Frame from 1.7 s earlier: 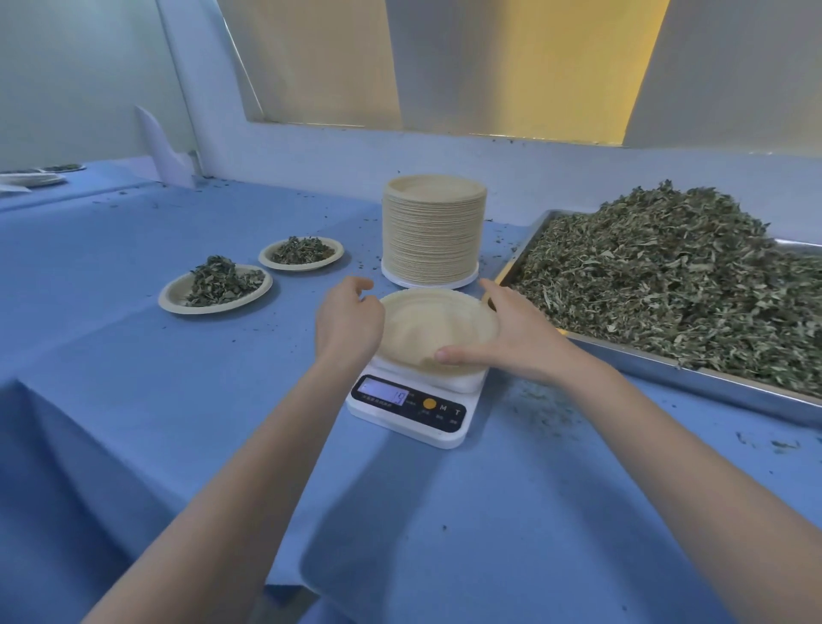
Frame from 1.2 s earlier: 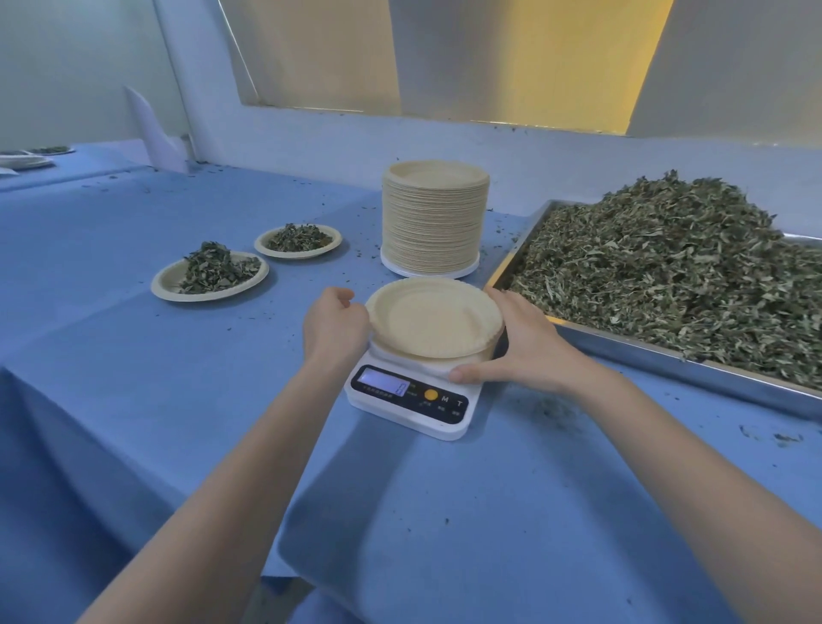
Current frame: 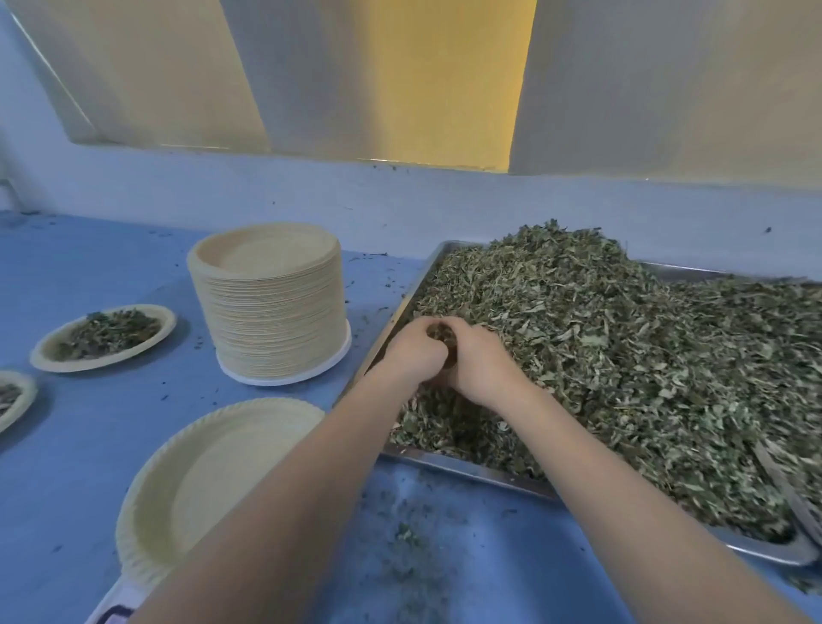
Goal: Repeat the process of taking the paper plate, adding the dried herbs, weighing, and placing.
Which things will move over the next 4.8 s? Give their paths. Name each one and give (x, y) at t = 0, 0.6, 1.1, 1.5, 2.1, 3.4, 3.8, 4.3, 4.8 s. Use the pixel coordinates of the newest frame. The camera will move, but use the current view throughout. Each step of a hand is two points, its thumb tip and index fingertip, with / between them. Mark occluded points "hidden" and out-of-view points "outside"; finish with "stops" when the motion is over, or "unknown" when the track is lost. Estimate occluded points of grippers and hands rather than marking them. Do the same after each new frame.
handful of dried herbs: (443, 341) (436, 319) (250, 420) (224, 484) stops
pinch of dried herbs: hidden hidden hidden hidden hidden (395, 395) (334, 358) hidden hidden
left hand: (431, 349)/(440, 318) (394, 338)/(425, 291) (220, 381)/(276, 357) (184, 395)/(238, 379) (170, 384)/(207, 385) (377, 373)/(399, 379) (310, 342)/(324, 349) (200, 375)/(222, 379) (194, 392)/(214, 397)
right hand: (426, 373)/(437, 317) (431, 337)/(422, 290) (235, 412)/(241, 354) (196, 409)/(202, 396) (191, 400)/(191, 404) (390, 382)/(390, 374) (335, 344)/(334, 350) (194, 406)/(229, 395) (174, 431)/(208, 418)

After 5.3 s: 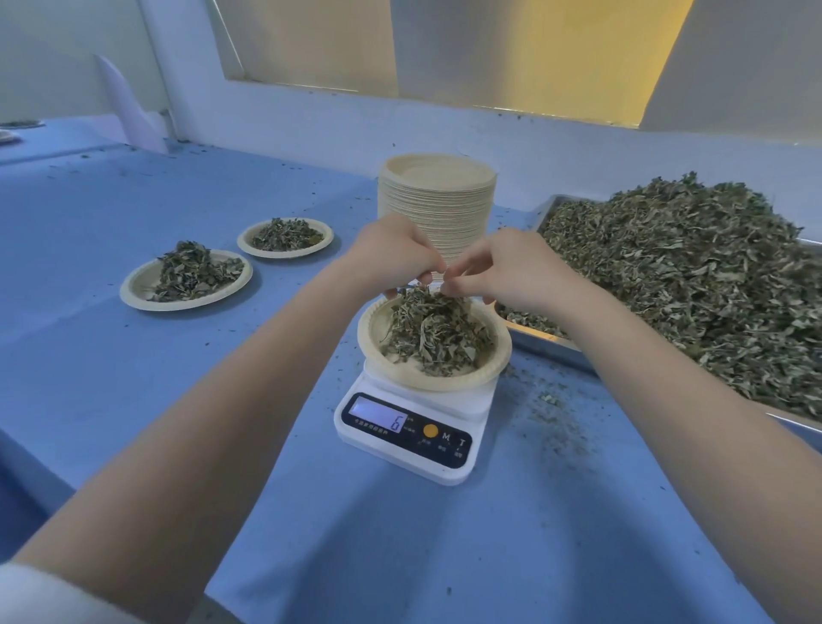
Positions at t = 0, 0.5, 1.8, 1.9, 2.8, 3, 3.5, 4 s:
paper plate: (434, 340) (434, 340) (402, 297) (376, 291) (239, 315) (215, 303) (173, 268) (148, 243)
paper plate with dried herbs: (186, 279) (186, 279) (186, 279) (186, 279) (186, 279) (186, 279) (155, 224) (155, 206)
handful of dried herbs: (435, 333) (435, 333) (402, 290) (376, 282) (240, 307) (218, 294) (175, 261) (144, 239)
left hand: (437, 261)/(445, 272) (494, 260)/(489, 272) (376, 225)/(388, 248) (349, 214)/(360, 237) (200, 271)/(209, 293) (176, 259)/(179, 276) (141, 238)/(150, 261) (112, 233)/(99, 243)
right hand: (437, 289)/(440, 283) (512, 299)/(513, 298) (432, 359)/(428, 232) (406, 349)/(402, 228) (267, 351)/(253, 271) (238, 335)/(230, 262) (185, 295)/(200, 240) (182, 260)/(204, 238)

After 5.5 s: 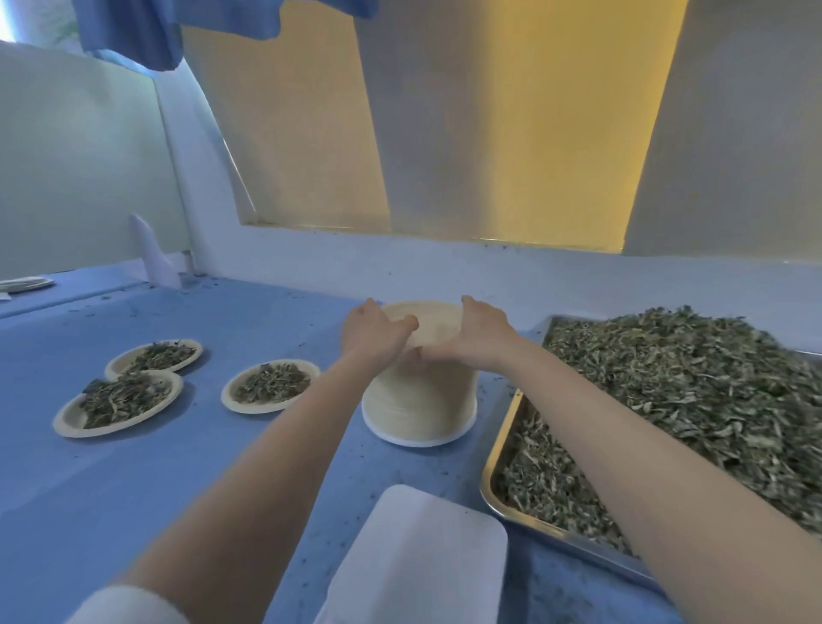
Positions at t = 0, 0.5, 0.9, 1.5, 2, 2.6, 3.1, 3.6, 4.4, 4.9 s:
paper plate: (423, 323) (421, 316) (424, 313) (418, 538) (422, 556) stops
handful of dried herbs: hidden hidden hidden hidden hidden hidden (601, 473) (601, 473) (588, 418) (416, 478)
left hand: (409, 317)/(370, 300) (408, 308)/(373, 303) (387, 305)/(359, 296) (366, 538)/(341, 498) (403, 474)/(391, 426) (415, 463)/(422, 435) (579, 471)/(599, 449) (596, 493)/(601, 491) (589, 434)/(577, 403) (421, 468)/(433, 450)
right hand: (404, 352)/(458, 297) (408, 354)/(471, 290) (418, 344)/(479, 278) outside/(451, 516) (395, 572)/(456, 436) (410, 511)/(446, 422) (577, 498)/(588, 456) (595, 514)/(597, 463) (592, 440)/(586, 394) (431, 486)/(449, 474)

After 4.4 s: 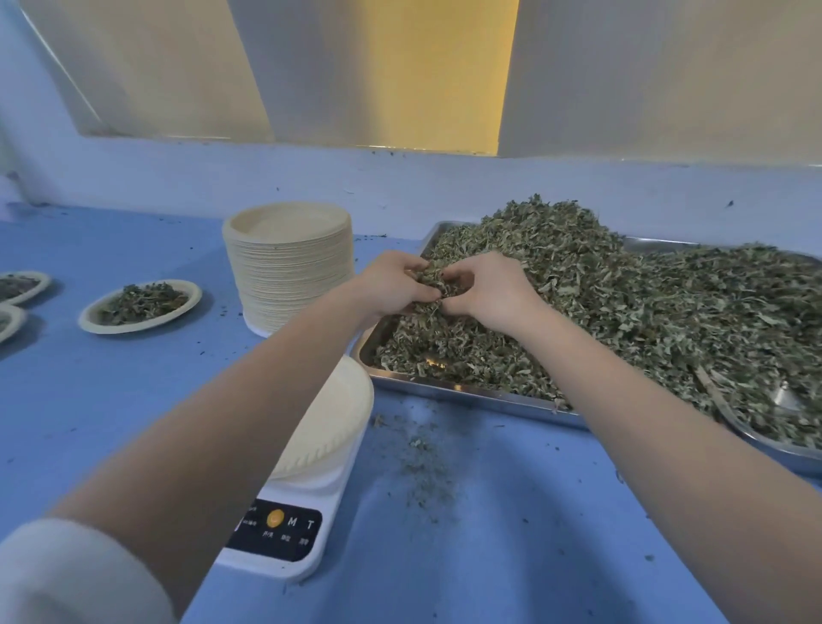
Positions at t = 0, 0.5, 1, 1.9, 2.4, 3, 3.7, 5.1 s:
handful of dried herbs: (437, 286) (266, 345) (264, 410) (280, 409) stops
left hand: (437, 298)/(432, 277) (272, 335)/(285, 320) (269, 377)/(290, 341) (275, 342)/(285, 330) (264, 372)/(289, 343) (234, 367)/(256, 336) (310, 331)/(327, 309) (263, 418)/(266, 326)
right hand: (439, 303)/(438, 268) (282, 349)/(303, 339) (279, 377)/(273, 357) (273, 352)/(270, 349) (264, 383)/(265, 358) (274, 312)/(272, 313) (338, 316)/(347, 313) (269, 395)/(270, 377)

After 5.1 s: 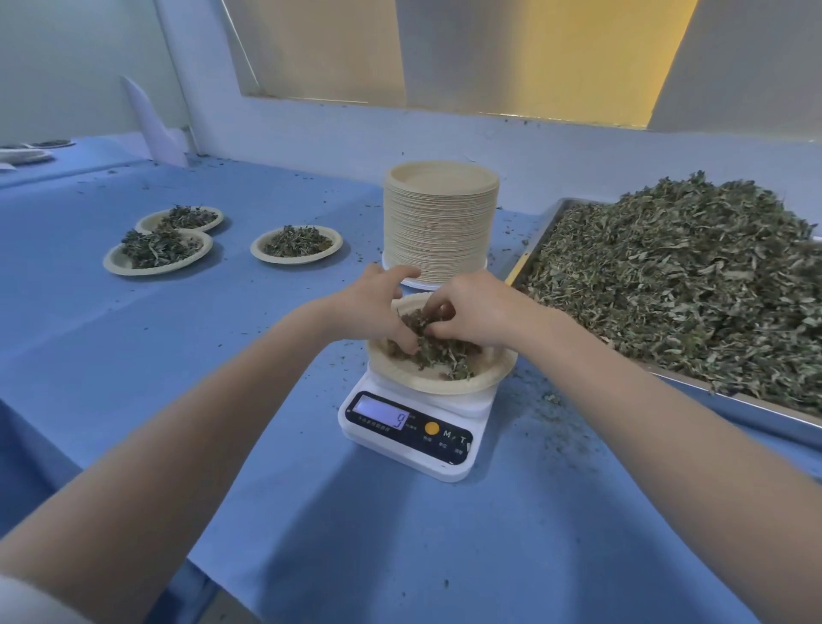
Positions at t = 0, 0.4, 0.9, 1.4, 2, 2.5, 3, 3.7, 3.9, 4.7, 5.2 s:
pinch of dried herbs: (424, 327) (431, 265) (513, 238) hidden hidden hidden hidden hidden hidden hidden hidden
pinch of dried herbs: hidden hidden hidden hidden (456, 308) (454, 275) (455, 272) (524, 270) (511, 274) hidden hidden
left hand: (419, 346)/(423, 268) (399, 296)/(419, 263) (453, 274)/(464, 248) (457, 276)/(467, 255) (450, 279)/(459, 255) (451, 244)/(462, 241) (450, 242)/(466, 242) (465, 256)/(476, 248) (462, 260)/(473, 253) (445, 251)/(453, 245) (454, 259)/(460, 248)
right hand: (424, 328)/(421, 315) (439, 266)/(439, 272) (519, 240)/(518, 236) (448, 311)/(451, 301) (446, 308)/(439, 297) (449, 267)/(443, 262) (447, 263)/(445, 259) (521, 258)/(521, 261) (506, 265)/(503, 264) (475, 232)/(478, 227) (479, 280)/(479, 263)

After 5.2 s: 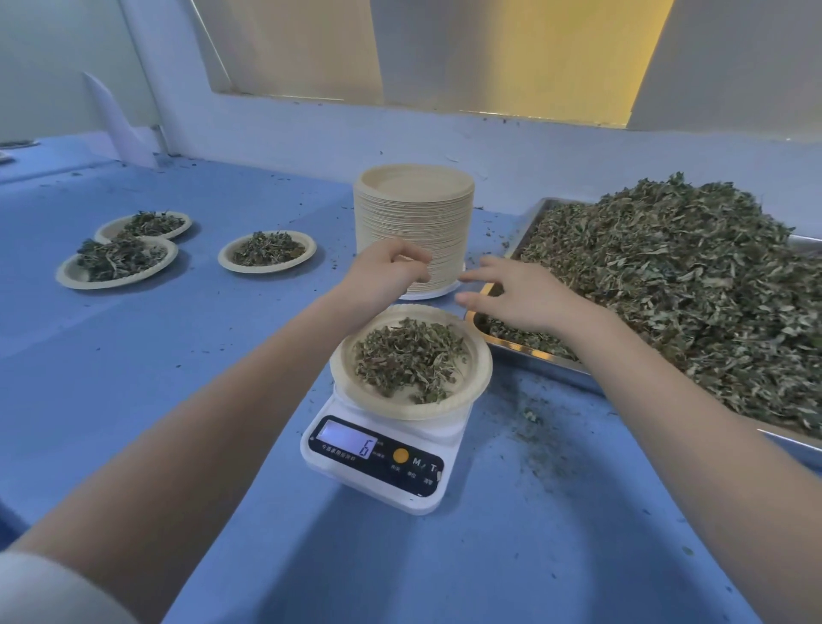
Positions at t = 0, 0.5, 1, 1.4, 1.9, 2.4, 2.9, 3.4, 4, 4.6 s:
paper plate: (411, 360) (411, 360) (411, 360) (411, 360) (411, 360) (411, 360) (411, 360) (405, 356) (217, 310) (249, 274)
paper plate with dried herbs: (267, 251) (267, 251) (267, 251) (267, 251) (267, 251) (267, 251) (267, 251) (267, 251) (267, 251) (263, 226)
handful of dried herbs: (408, 358) (408, 358) (408, 358) (408, 358) (408, 358) (408, 358) (408, 358) (405, 352) (218, 308) (252, 273)
pinch of dried herbs: hidden hidden hidden (497, 317) (421, 316) hidden hidden hidden hidden hidden
left hand: (425, 271)/(432, 259) (411, 276)/(421, 267) (423, 276)/(436, 267) (449, 279)/(460, 273) (404, 250)/(427, 254) (395, 260)/(414, 258) (384, 292)/(392, 287) (366, 306)/(361, 314) (180, 277)/(190, 289) (216, 258)/(213, 264)
right hand: (453, 293)/(454, 272) (434, 302)/(432, 298) (508, 312)/(502, 307) (499, 298)/(500, 301) (423, 312)/(415, 292) (427, 295)/(415, 287) (430, 339)/(441, 294) (441, 427)/(438, 283) (249, 359)/(251, 255) (266, 304)/(278, 240)

